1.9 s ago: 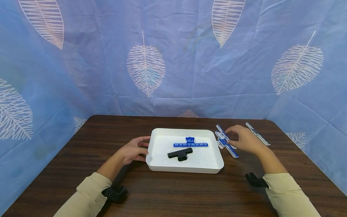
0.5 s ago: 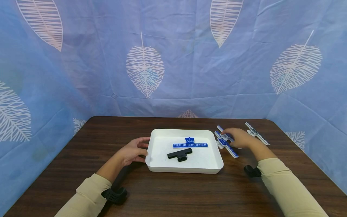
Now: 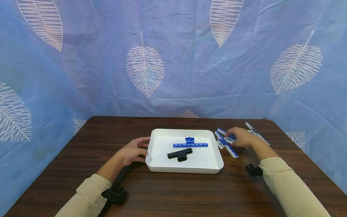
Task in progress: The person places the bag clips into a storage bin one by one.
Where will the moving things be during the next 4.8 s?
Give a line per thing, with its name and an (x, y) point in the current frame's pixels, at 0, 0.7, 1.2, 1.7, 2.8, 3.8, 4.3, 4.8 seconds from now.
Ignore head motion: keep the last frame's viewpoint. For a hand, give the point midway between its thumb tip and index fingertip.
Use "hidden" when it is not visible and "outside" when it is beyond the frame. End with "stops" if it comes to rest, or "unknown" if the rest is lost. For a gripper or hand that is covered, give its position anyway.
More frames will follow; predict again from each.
blue piano-key bag clip: (229, 137) (232, 137) (235, 140) (238, 139) (232, 138) (223, 139) (217, 140) (210, 142)
right hand: (233, 141) (232, 140) (235, 142) (238, 142) (232, 141) (223, 143) (218, 145) (211, 148)

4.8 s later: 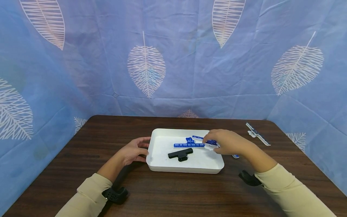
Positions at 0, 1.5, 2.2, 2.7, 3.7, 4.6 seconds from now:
blue piano-key bag clip: (211, 142) (186, 146) (178, 147) stops
right hand: (212, 148) (188, 149) (180, 151) (180, 149) (187, 148) (198, 143)

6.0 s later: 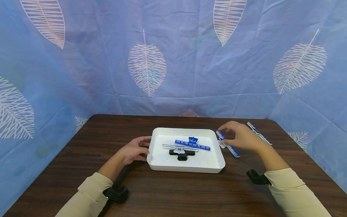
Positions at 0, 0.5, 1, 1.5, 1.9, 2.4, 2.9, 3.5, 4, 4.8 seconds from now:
right hand: (225, 136) (232, 136) (241, 134) (251, 132) (257, 132) (259, 131) (255, 130) (256, 131) (257, 133) (255, 134)

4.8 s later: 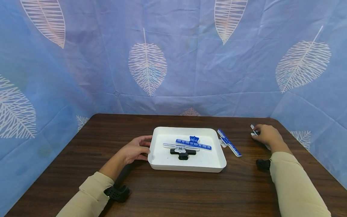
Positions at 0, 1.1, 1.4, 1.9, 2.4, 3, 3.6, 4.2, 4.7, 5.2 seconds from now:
black piano-key bag clip: (259, 134) (258, 134) (257, 134) (255, 134) (249, 134) (239, 135) (228, 135) (213, 134) (201, 136) (194, 136)
right hand: (257, 133) (255, 133) (254, 134) (252, 134) (247, 135) (236, 137) (226, 138) (211, 138) (200, 141) (193, 141)

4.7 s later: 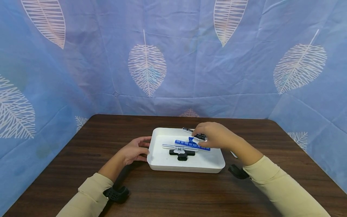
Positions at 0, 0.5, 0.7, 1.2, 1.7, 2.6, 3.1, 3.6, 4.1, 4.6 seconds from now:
black piano-key bag clip: (200, 136) (193, 137) (190, 136) (186, 140) stops
right hand: (199, 141) (192, 142) (188, 141) (184, 144) (183, 145) (187, 142) (192, 139) (200, 138) (210, 136) (218, 137)

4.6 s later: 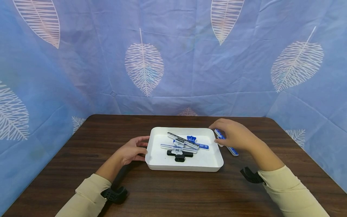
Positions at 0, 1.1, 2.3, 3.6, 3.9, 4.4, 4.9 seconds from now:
blue piano-key bag clip: (226, 142) (225, 142) (225, 142) (232, 143) (231, 141) (228, 139) (220, 138)
right hand: (216, 135) (224, 138) (221, 143) (230, 146) (229, 144) (225, 142) (218, 143)

